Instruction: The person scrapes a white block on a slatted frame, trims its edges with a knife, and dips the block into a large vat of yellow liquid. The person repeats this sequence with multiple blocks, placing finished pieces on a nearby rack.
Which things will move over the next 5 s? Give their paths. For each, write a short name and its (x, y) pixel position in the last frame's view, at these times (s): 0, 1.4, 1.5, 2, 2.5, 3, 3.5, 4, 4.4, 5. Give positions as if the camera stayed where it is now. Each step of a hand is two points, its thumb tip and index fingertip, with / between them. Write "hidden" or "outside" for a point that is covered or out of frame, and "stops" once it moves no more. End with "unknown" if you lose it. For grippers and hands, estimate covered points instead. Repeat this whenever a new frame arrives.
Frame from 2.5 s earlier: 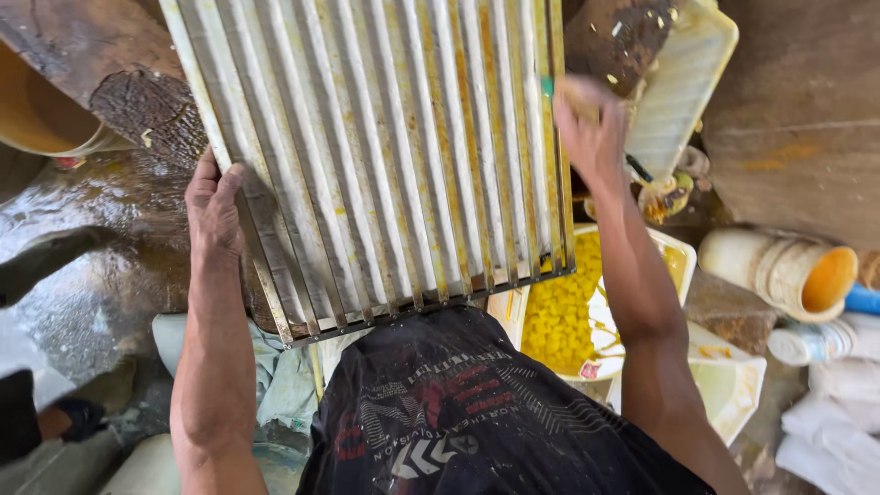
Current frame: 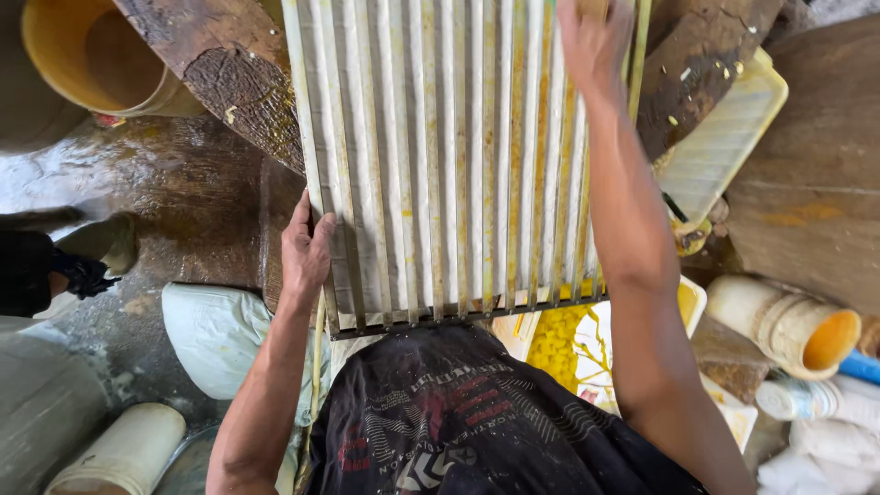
slatted metal cutting frame: (461, 131) (473, 124) (464, 120) (474, 135) stops
wooden-handled knife with green band: hidden (519, 29) outside (497, 293) (471, 88) (449, 0) (454, 318) (406, 8) (404, 113) (399, 302)
left hand: (331, 212)/(306, 185) (348, 305)/(334, 276) (344, 307)/(330, 278) (349, 313)/(338, 288) (350, 314)/(361, 299) (357, 312)/(367, 299) (364, 308)/(376, 300) (362, 306)/(372, 298) (369, 302)/(378, 297) (378, 299)/(386, 295)

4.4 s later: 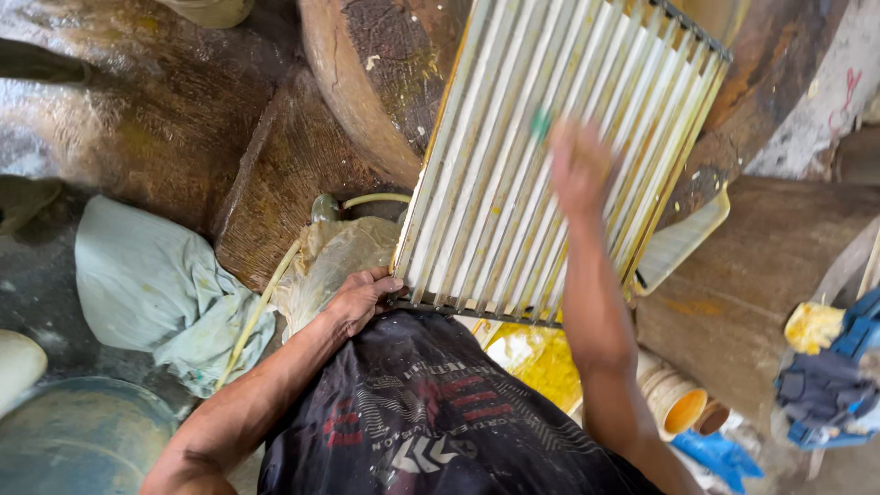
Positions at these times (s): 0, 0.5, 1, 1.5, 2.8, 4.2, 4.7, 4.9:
slatted metal cutting frame: (553, 158) (551, 160) (545, 163) (551, 168) (639, 157) (539, 178) stops
wooden-handled knife with green band: (542, 125) (452, 291) (435, 294) (414, 298) (698, 311) (646, 182) (651, 175) (652, 168)
right hand: (556, 129)/(558, 136) (460, 288)/(460, 290) outside/(533, 18) (425, 303)/(430, 301) (680, 310)/(668, 306) (642, 172)/(632, 175) (644, 163)/(637, 163) (652, 161)/(644, 159)

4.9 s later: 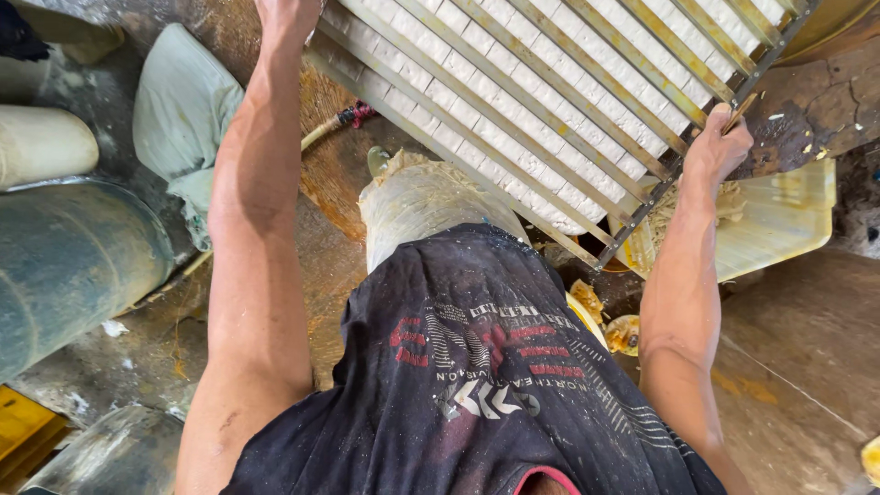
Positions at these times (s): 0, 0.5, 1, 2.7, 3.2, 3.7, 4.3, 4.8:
slatted metal cutting frame: (571, 58) (538, 11) stops
wooden-handled knife with green band: (737, 113) (514, 49) (346, 13) hidden (657, 183) outside (596, 69) (691, 131)
right hand: (739, 99)/(730, 99) (549, 71)/(543, 48) (349, 11)/(349, 10) unknown

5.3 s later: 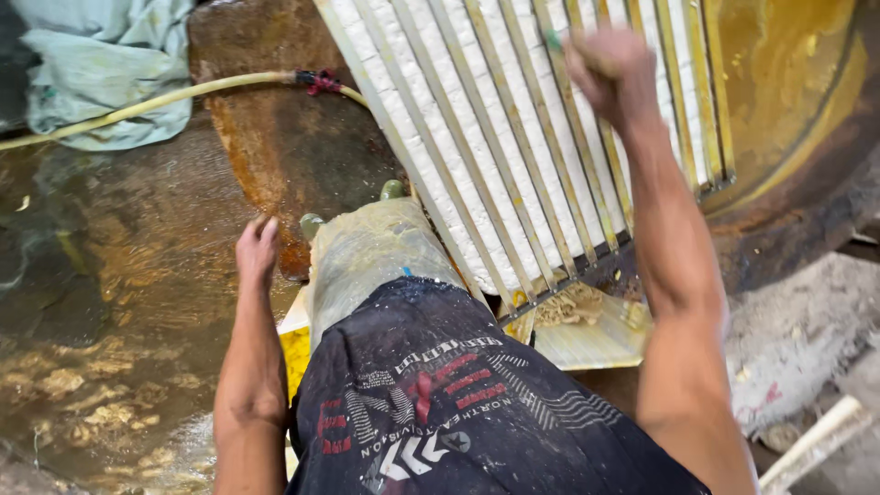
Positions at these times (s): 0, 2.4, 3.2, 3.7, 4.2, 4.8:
wooden-handled knife with green band: (557, 43) outside outside (708, 94) outside (652, 271)
left hand: (277, 212)/(264, 207) (234, 229)/(223, 226) (227, 209)/(213, 202) (246, 246)/(236, 248) (239, 251)/(227, 253) outside
right hand: (570, 49)/(573, 61) outside outside (718, 101)/(718, 95) (689, 11)/(684, 18) (672, 260)/(669, 253)

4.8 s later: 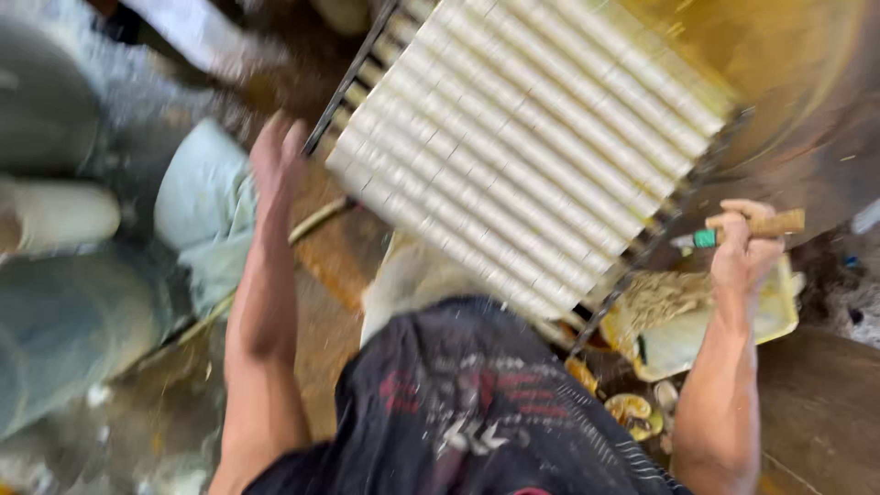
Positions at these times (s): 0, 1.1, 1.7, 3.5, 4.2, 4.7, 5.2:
slatted metal cutting frame: (523, 144) (568, 199) (740, 433) (605, 353) stops
wooden-handled knife with green band: (715, 237) (723, 398) outside (700, 164) (624, 236) (580, 269) (562, 297)
left hand: (300, 130)/(284, 116) (419, 85)/(435, 77) (670, 407)/(696, 410) unknown
right hand: (730, 218)/(724, 212) (716, 373)/(699, 382) outside (701, 183)/(705, 175) (608, 266)/(624, 261) (565, 299)/(578, 292) (546, 329)/(559, 321)

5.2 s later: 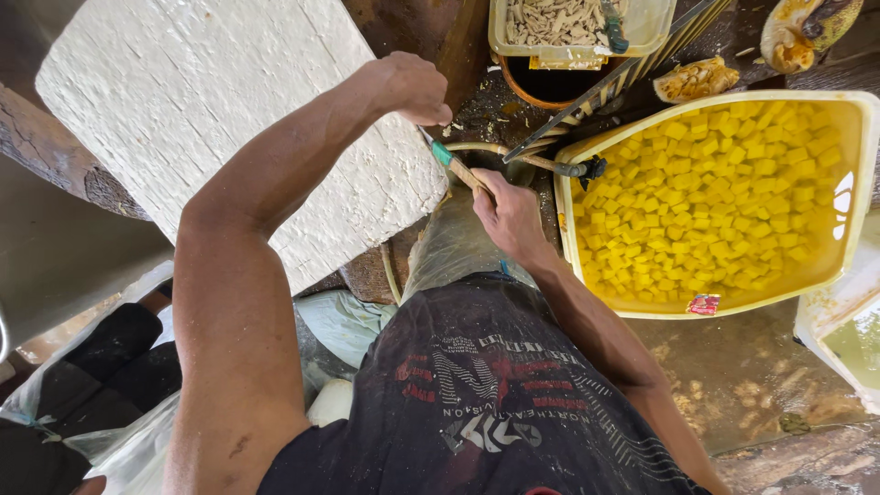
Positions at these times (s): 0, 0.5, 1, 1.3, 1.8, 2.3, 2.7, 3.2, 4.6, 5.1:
wooden-handled knife with green band: (445, 157) (503, 147) (413, 142) (306, 300) (278, 305) (287, 291) (330, 262) (380, 226) (480, 124) (486, 138)
handful of white tofu trimmings: hidden hidden hidden hidden hidden hidden (316, 252) (357, 229) (463, 174) (462, 192)
left hand: (439, 112)/(406, 116) (499, 113)/(494, 106) (362, 253)/(367, 243) (280, 278)/(280, 269) (253, 284)/(250, 275) (261, 274)/(265, 265) (295, 256)/(299, 247) (337, 233)/(341, 223) (436, 175)/(449, 162) (433, 182)/(442, 174)
right hand: (476, 189)/(473, 171) (523, 175)/(522, 160) (457, 163)/(449, 157) (340, 301)/(331, 290) (307, 306)/(296, 297) (316, 294)/(307, 284) (364, 264)/(353, 253) (417, 226)/(405, 216) (521, 99)/(509, 97) (532, 121)/(520, 115)

